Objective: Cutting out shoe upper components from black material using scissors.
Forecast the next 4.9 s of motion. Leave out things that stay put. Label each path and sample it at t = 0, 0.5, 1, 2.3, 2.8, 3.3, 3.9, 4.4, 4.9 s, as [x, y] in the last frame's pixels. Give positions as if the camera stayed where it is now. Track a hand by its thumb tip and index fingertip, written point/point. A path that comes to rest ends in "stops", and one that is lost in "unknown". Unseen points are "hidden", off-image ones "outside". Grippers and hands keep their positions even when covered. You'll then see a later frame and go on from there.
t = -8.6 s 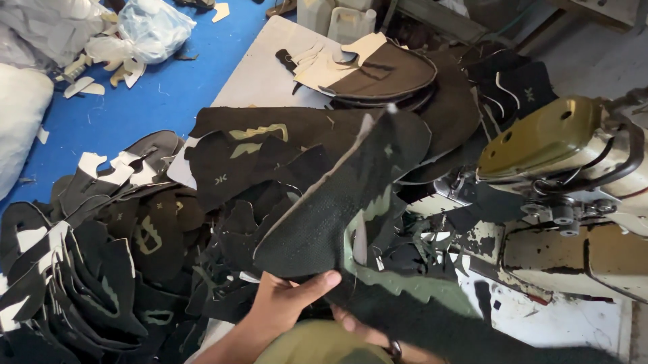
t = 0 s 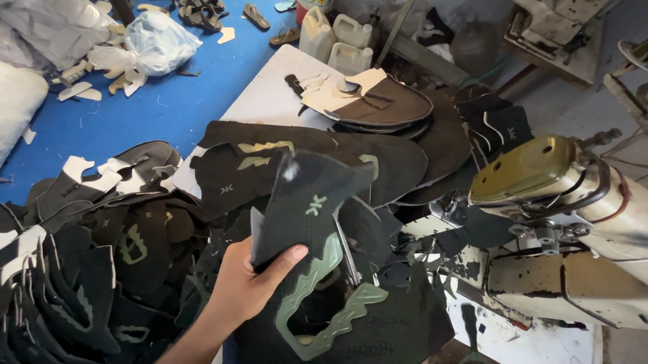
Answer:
metal scissors: hidden [349, 220] [383, 278] [366, 303] [361, 288] [400, 278] [356, 279] [351, 269] [348, 264]
black shoe upper with green trim: [324, 288] [297, 268] [51, 252] [85, 258] stops
black shoe upper with green trim: hidden hidden [308, 249] [322, 223] [210, 173] [309, 222] [295, 205] stops
left hand: [299, 255]/[292, 263] [244, 262]/[230, 248] [32, 278]/[9, 293] [250, 252]/[264, 209] [223, 240]/[217, 250] [301, 254]/[303, 243] [314, 253]/[306, 228] [325, 264]/[319, 253] [310, 255]/[310, 244]

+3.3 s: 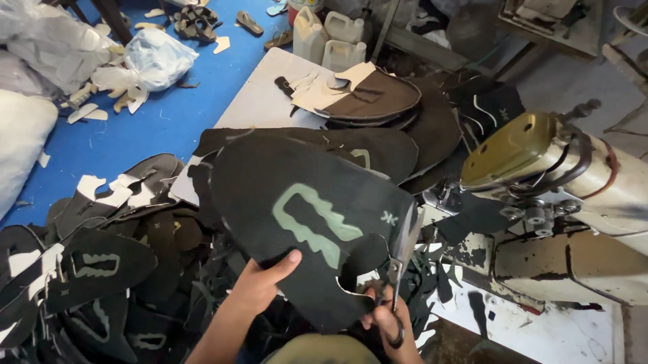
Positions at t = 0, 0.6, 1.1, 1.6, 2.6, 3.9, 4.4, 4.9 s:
metal scissors: [396, 273] [351, 276] [353, 268] [355, 263] [345, 287] [349, 298] [343, 297] [344, 291]
black shoe upper with green trim: [304, 222] [282, 207] [283, 208] [284, 205] [302, 215] [312, 235] [311, 240] [316, 251]
left hand: [295, 254]/[298, 243] [300, 252]/[292, 228] [310, 262]/[305, 251] [297, 254]/[299, 243] [276, 236]/[280, 216] [299, 268]/[299, 249] [284, 249]/[284, 208] [299, 264]/[303, 226]
right hand: [381, 309]/[368, 300] [352, 335]/[347, 302] unknown

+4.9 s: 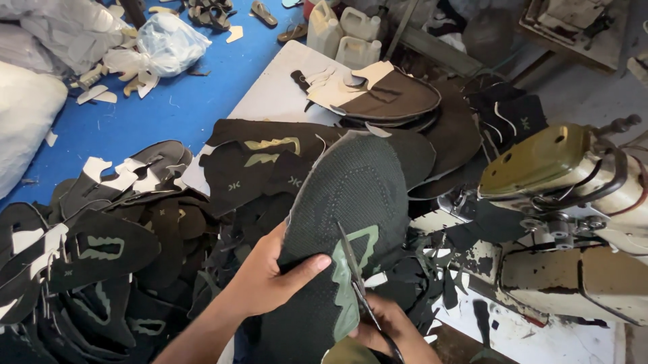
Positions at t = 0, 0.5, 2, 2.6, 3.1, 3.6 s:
metal scissors: [359, 288] [365, 264] [382, 264] [367, 264] [357, 268] [350, 271]
black shoe upper with green trim: [339, 248] [347, 242] [359, 226] [355, 246] [349, 258] [342, 253]
left hand: [325, 260]/[328, 222] [332, 264]/[328, 233] [330, 237]/[331, 208] [321, 267]/[322, 243] [334, 284]/[332, 254] [309, 274]/[316, 232]
right hand: [354, 330]/[343, 309] [361, 329]/[347, 301] [390, 305]/[369, 254] [396, 348]/[376, 294] unknown

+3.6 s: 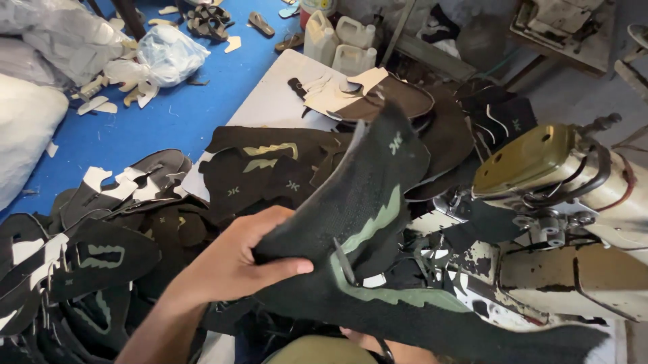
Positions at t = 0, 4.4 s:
left hand: [307, 273]/[314, 233] [311, 242]/[305, 226]

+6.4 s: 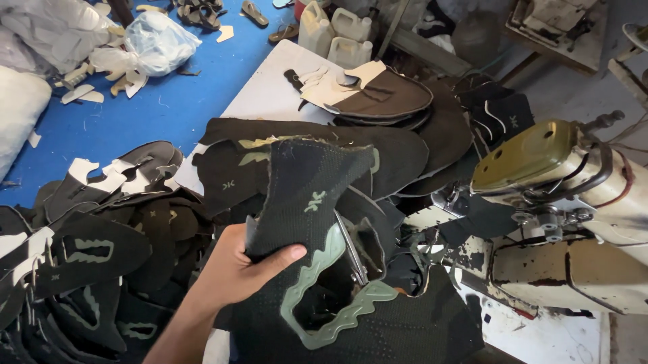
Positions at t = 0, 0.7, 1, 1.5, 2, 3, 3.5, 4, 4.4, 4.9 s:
metal scissors: hidden [399, 268] [405, 271] [446, 287] [380, 256] [376, 249] [371, 276] [361, 244] [356, 227] [369, 249]
black shoe upper with green trim: [319, 288] [71, 261] [69, 294] stops
black shoe upper with green trim: hidden [323, 226] [323, 226] [338, 218] [334, 224] [307, 170] [303, 159] [304, 171] [307, 172] [320, 185]
left hand: [298, 254]/[295, 252] [42, 279]/[3, 280] [267, 171]/[257, 140] [295, 201]/[290, 183] [314, 273]/[308, 245] [286, 208]/[284, 187] [306, 205]/[298, 181] [333, 227]/[332, 218] [330, 225]/[331, 213] [324, 233]/[319, 212]

